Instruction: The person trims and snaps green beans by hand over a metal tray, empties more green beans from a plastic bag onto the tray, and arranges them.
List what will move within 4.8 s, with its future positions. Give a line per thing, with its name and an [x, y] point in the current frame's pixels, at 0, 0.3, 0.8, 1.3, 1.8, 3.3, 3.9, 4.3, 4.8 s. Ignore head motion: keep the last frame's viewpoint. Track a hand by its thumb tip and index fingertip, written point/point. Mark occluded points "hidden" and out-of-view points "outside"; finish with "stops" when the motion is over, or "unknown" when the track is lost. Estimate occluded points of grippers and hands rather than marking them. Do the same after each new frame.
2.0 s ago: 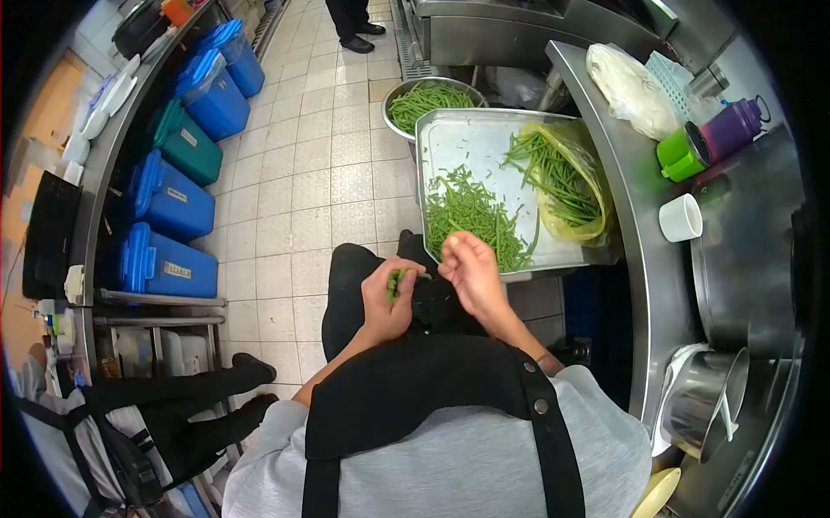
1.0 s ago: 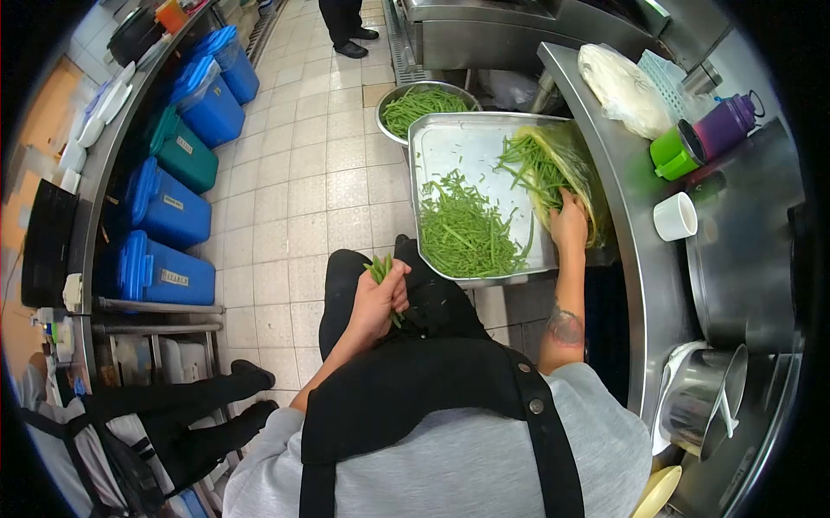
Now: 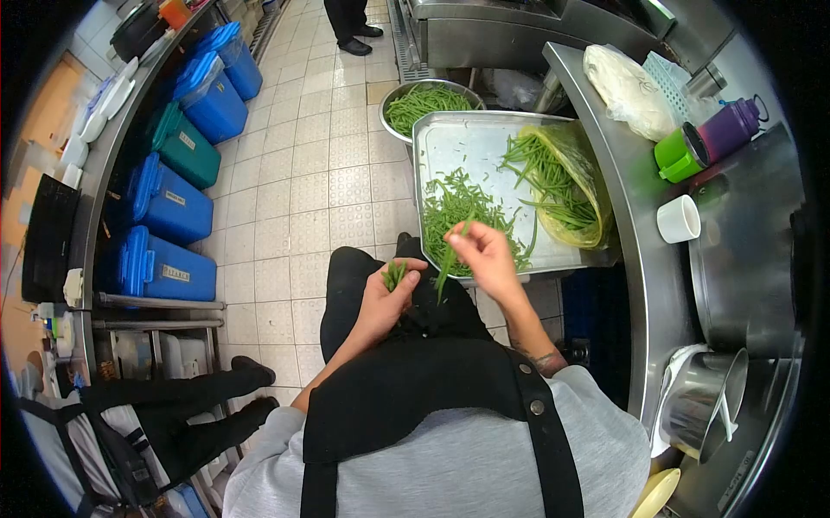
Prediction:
bunch of green beans: [394, 276] [401, 280] [412, 276] [414, 276] [414, 276] [418, 286] [423, 284] [423, 284] [423, 294]
single green bean: [449, 258] [435, 272] [431, 259] [436, 266] hidden hidden hidden hidden hidden
left hand: [416, 274]/[423, 269] [424, 281]/[425, 273] [423, 281]/[424, 280] [421, 281]/[419, 281] [424, 279]/[422, 278] [428, 290]/[429, 295] [435, 290]/[431, 284] [434, 291]/[430, 287] [432, 302]/[433, 306]
right hand: [451, 237]/[450, 239] [434, 252]/[434, 253] [433, 250]/[433, 249] [463, 258]/[461, 251] [434, 274]/[440, 269] [442, 275]/[442, 266] [451, 272]/[444, 273] [488, 236]/[489, 221] [452, 279]/[448, 271]

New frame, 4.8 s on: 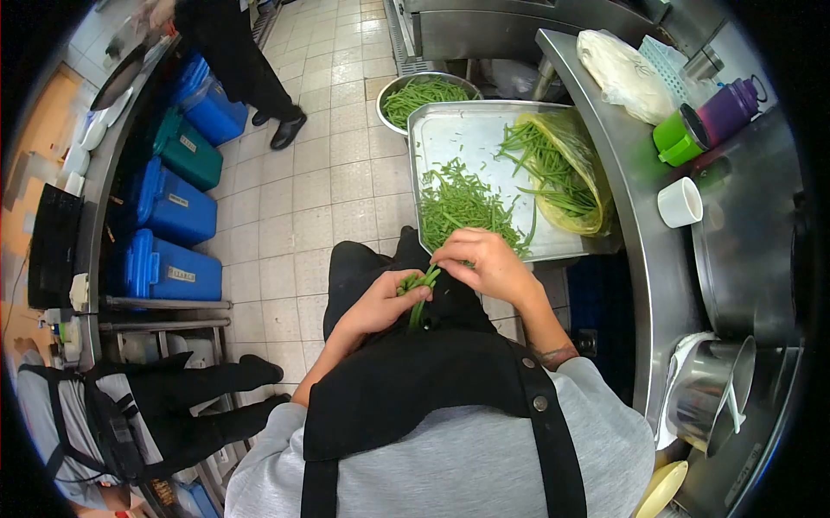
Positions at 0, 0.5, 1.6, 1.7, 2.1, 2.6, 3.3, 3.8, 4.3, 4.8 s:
bunch of green beans: [419, 284] [415, 275] [380, 247] [389, 253] [391, 252] [421, 265] [398, 300] [401, 313] [418, 303] [371, 130]
left hand: [428, 292]/[430, 296] [422, 274]/[424, 284] [380, 237]/[391, 239] [388, 241]/[399, 243] [386, 234]/[399, 237] [431, 256]/[438, 262] [396, 284]/[409, 287] [407, 318]/[410, 314] [423, 303]/[424, 301] [361, 112]/[368, 112]
right hand: [447, 267]/[443, 260] [485, 221]/[480, 238] [445, 251]/[442, 255] [459, 233]/[451, 242] [448, 261]/[436, 259] [469, 285]/[464, 287] [457, 317]/[444, 329] [444, 296]/[439, 303] [438, 309]/[440, 303] [479, 205]/[492, 167]

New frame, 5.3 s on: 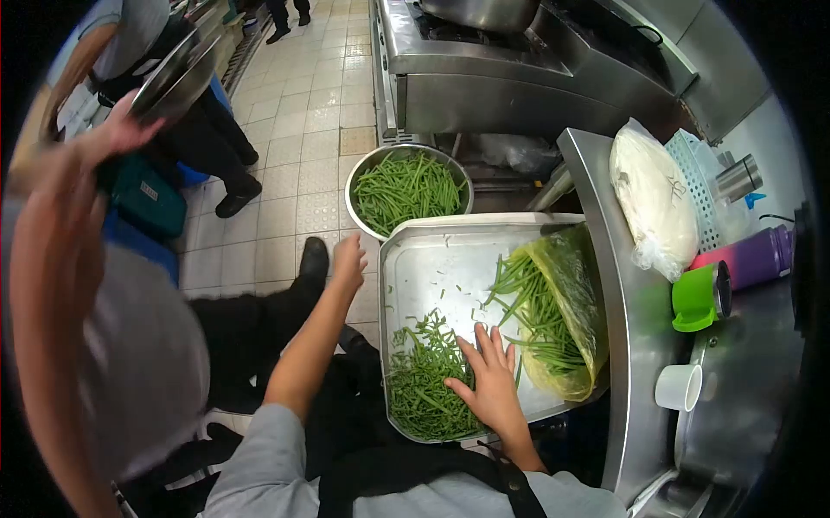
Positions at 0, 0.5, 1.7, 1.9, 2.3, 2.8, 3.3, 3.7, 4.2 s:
yellow plastic bag of beans: [562, 311] [562, 311] [554, 301] [550, 294] [552, 291] [552, 291] [555, 305] [554, 320] [553, 340]
left hand: [356, 233]/[356, 236] [372, 370]/[369, 363] [369, 399]/[367, 393] [365, 397]/[363, 392] [363, 396]/[362, 390] [359, 397]/[359, 393] [357, 401]/[356, 395] [327, 399]/[329, 396] [308, 410]/[311, 403]
right hand: [450, 381]/[464, 342] [491, 363]/[493, 344] [567, 273]/[591, 263] [573, 258]/[595, 249] [574, 257]/[595, 247] [559, 287]/[571, 274] [586, 302]/[582, 294] [582, 328]/[582, 318] [564, 349]/[564, 339]

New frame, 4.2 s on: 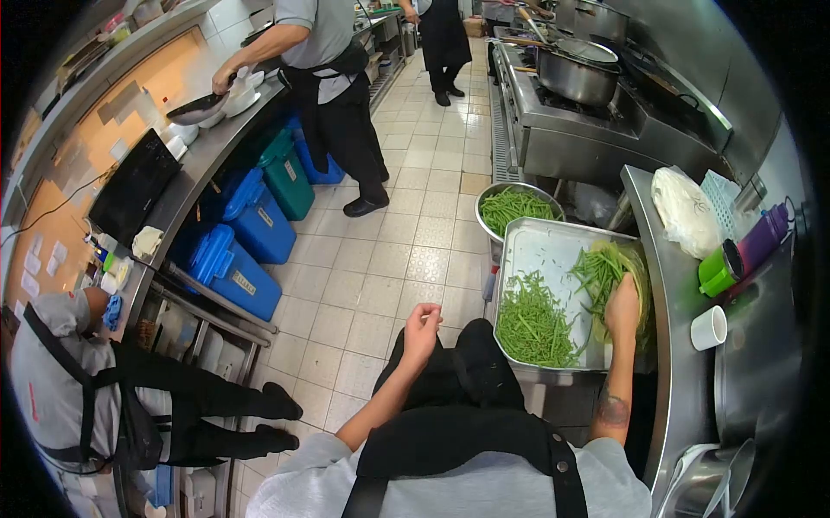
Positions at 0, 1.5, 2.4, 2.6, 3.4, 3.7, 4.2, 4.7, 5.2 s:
bunch of green beans: hidden [532, 292] [537, 371] [523, 383] [512, 384] [514, 381] [502, 362] [494, 345] [500, 352]
left hand: [437, 309]/[439, 309] [536, 281]/[544, 292] [550, 377]/[538, 386] [530, 398]/[528, 400] [518, 396]/[525, 401] [520, 392]/[527, 397] [511, 368]/[516, 372] [507, 351]/[507, 362] [512, 364]/[511, 373]
right hand: [622, 285]/[621, 281] [534, 319]/[545, 300] [559, 311]/[555, 294] [534, 358]/[498, 356] [535, 342]/[523, 306] [533, 356]/[513, 332] [532, 364]/[528, 356] [521, 357]/[519, 355] [555, 328]/[558, 319]

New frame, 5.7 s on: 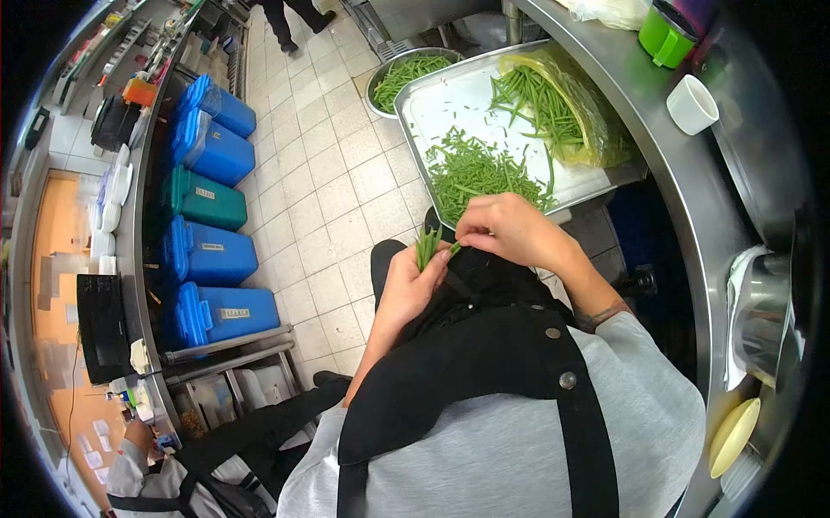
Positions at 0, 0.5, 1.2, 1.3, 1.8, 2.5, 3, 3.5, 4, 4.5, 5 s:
bunch of green beans: [429, 251] [411, 247] [412, 244] [415, 244] [426, 248] [441, 249] [441, 259] [437, 253] [435, 256] [427, 253] [426, 250]
left hand: [446, 250]/[452, 256] [426, 239]/[439, 239] [428, 238]/[436, 239] [428, 239]/[436, 240] [438, 245]/[439, 239] [454, 246]/[469, 251] [450, 252]/[457, 259] [444, 249]/[445, 265] [441, 255]/[442, 260] [434, 247]/[441, 250] [433, 246]/[439, 250]
right hand: [468, 238]/[470, 235] [445, 222]/[445, 229] [472, 216]/[469, 216] [465, 226]/[465, 226] [469, 237]/[466, 233] [479, 190]/[484, 165] [461, 245]/[458, 238] [448, 230]/[448, 236] [466, 249]/[466, 243] [477, 194]/[472, 179] [466, 232]/[466, 229]

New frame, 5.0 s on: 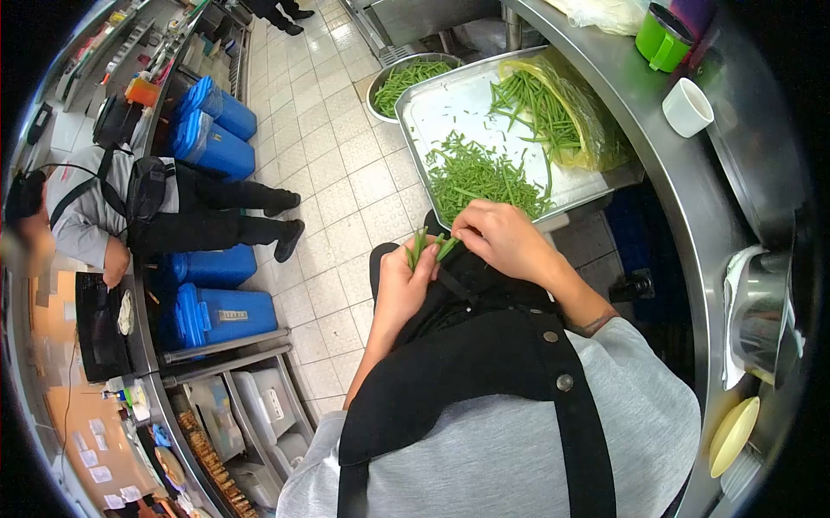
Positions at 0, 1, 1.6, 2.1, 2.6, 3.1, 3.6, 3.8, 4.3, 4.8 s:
bunch of green beans: [425, 250] [448, 253] [437, 275] [445, 274] [445, 282] [456, 280] [449, 275] [451, 276] [399, 255] [393, 255]
left hand: [433, 247]/[438, 250] [455, 249]/[462, 260] [434, 257]/[456, 287] [449, 262]/[464, 285] [452, 271]/[463, 299] [463, 274]/[470, 297] [454, 270]/[451, 287] [457, 272]/[460, 287] [396, 234]/[406, 237] [386, 237]/[396, 232]
right hand: [465, 232]/[465, 229] [468, 228]/[459, 208] [446, 254]/[444, 252] [474, 210]/[474, 191] [463, 251]/[461, 246] [460, 211]/[459, 216] [456, 260]/[455, 256] [454, 259]/[452, 255] [475, 190]/[482, 174] [434, 256]/[432, 256]

